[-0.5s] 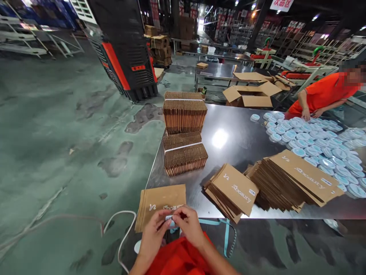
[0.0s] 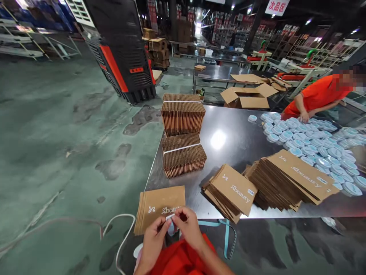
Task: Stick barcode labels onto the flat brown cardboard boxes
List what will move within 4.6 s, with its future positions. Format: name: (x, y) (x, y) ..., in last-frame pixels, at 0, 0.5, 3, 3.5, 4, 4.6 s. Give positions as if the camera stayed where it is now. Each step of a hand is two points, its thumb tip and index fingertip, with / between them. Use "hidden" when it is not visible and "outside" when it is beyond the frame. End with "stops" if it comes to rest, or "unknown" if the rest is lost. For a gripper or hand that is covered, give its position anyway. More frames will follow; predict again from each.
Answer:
flat brown cardboard box: (164, 202) (164, 202) (164, 207) (162, 207) (200, 195) (236, 186)
light blue label backing strip: (170, 224) (169, 223) hidden (152, 221) (159, 221) (169, 221)
small white barcode label: (170, 217) (169, 216) (181, 197) (179, 196) (220, 191) (251, 190)
right hand: (173, 216)/(174, 217) (172, 217)/(172, 218) (179, 194)/(183, 195) (182, 199)/(184, 198) (220, 195)/(222, 194) (174, 214)/(172, 211)

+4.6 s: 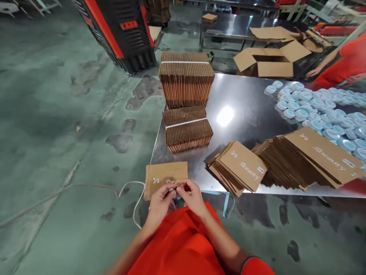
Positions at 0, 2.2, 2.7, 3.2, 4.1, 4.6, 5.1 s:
flat brown cardboard box: (168, 178) (168, 178) (168, 178) (169, 179) (242, 163) stops
light blue label backing strip: (174, 194) hidden hidden (162, 190) (176, 191) (172, 192) (172, 195)
small white barcode label: (173, 189) (183, 171) (185, 172) (183, 169) (257, 168) stops
right hand: (179, 188)/(178, 185) (185, 170)/(185, 172) (185, 170)/(189, 170) (184, 177)/(185, 174) (186, 181)/(185, 180) (174, 187)/(176, 189) (175, 187)/(176, 189)

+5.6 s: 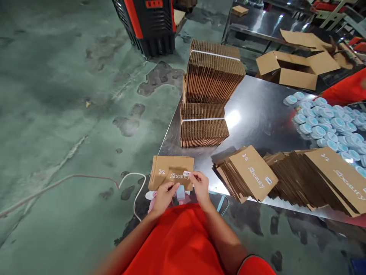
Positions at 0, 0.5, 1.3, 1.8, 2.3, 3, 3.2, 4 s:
flat brown cardboard box: (173, 173) (173, 173) (173, 173) (176, 173) (253, 172) stops
light blue label backing strip: (180, 192) (175, 184) (175, 185) (177, 187) (179, 189) (181, 191) (181, 190) (175, 185)
small white barcode label: (187, 174) (189, 168) (189, 167) (191, 167) (269, 180) stops
small white barcode label: hidden hidden hidden hidden hidden (182, 185) (181, 184) (187, 167)
left hand: (179, 183)/(176, 192) (176, 180)/(175, 183) (177, 179)/(175, 183) unknown
right hand: (190, 173)/(189, 175) (191, 166)/(190, 169) (191, 165)/(195, 166) (189, 174)/(191, 170) (266, 183)/(273, 185) (185, 188)/(186, 188) (185, 186)/(186, 189) (188, 166)/(188, 170)

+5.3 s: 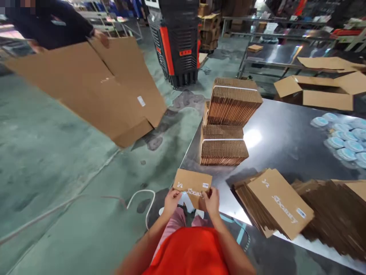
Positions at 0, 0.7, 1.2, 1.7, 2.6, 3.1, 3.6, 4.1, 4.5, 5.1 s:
flat brown cardboard box: (192, 189) (279, 200) (278, 199) (278, 199) (278, 199) (278, 199) (278, 199) hidden hidden hidden
flat brown cardboard box: hidden (188, 187) (188, 187) (188, 187) (188, 187) (188, 187) (191, 189) (279, 198) (278, 194) (278, 194)
white bundle strap: (223, 140) (223, 140) (223, 140) (223, 140) (223, 140) (223, 140) (223, 140) (223, 140) (223, 140) (213, 139)
light blue label backing strip: hidden (199, 208) (196, 208) (196, 204) (188, 202) (187, 202) (192, 207) (199, 213) (199, 212) (180, 212)
small white barcode label: (205, 185) (300, 214) (299, 212) (299, 212) (299, 212) (299, 212) (299, 212) hidden hidden hidden
small white barcode label: hidden hidden (196, 202) (196, 200) (202, 184) (202, 184) (205, 185) (304, 213) (302, 209) (302, 209)
right hand: (204, 191)/(207, 188) (275, 208)/(285, 208) (200, 203)/(199, 204) (200, 200)/(199, 204) (205, 183)/(204, 185) (204, 183)/(206, 182) (203, 189)/(207, 186) (303, 217)/(318, 223) (231, 159)/(230, 152) (215, 137)/(221, 138)

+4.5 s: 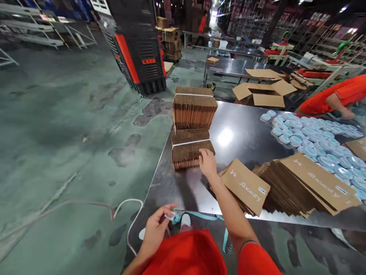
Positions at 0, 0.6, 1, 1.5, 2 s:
bundle of flat brown cardboard boxes: (192, 148) (191, 144) (188, 144) (178, 156) (180, 187)
white bundle strap: (190, 142) (184, 141) (180, 141) (172, 143) (177, 187)
light blue label backing strip: (173, 217) (152, 223) (145, 214) (132, 218) (152, 218)
left hand: (171, 215)/(170, 219) (150, 225)/(156, 222) (142, 219)/(148, 215) (132, 220)/(134, 222) (150, 214)/(153, 216)
right hand: (201, 157)/(199, 152) (185, 140)/(191, 140) (182, 138)/(190, 141) (181, 150)/(187, 160) (175, 224)/(175, 213)

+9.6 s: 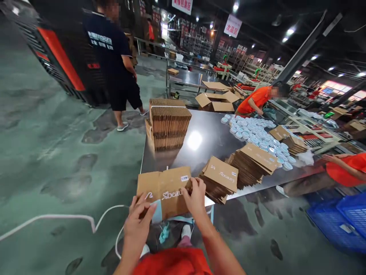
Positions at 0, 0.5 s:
light blue label backing strip: (156, 212) (174, 218)
left hand: (154, 202)/(153, 209) (175, 211)/(169, 208)

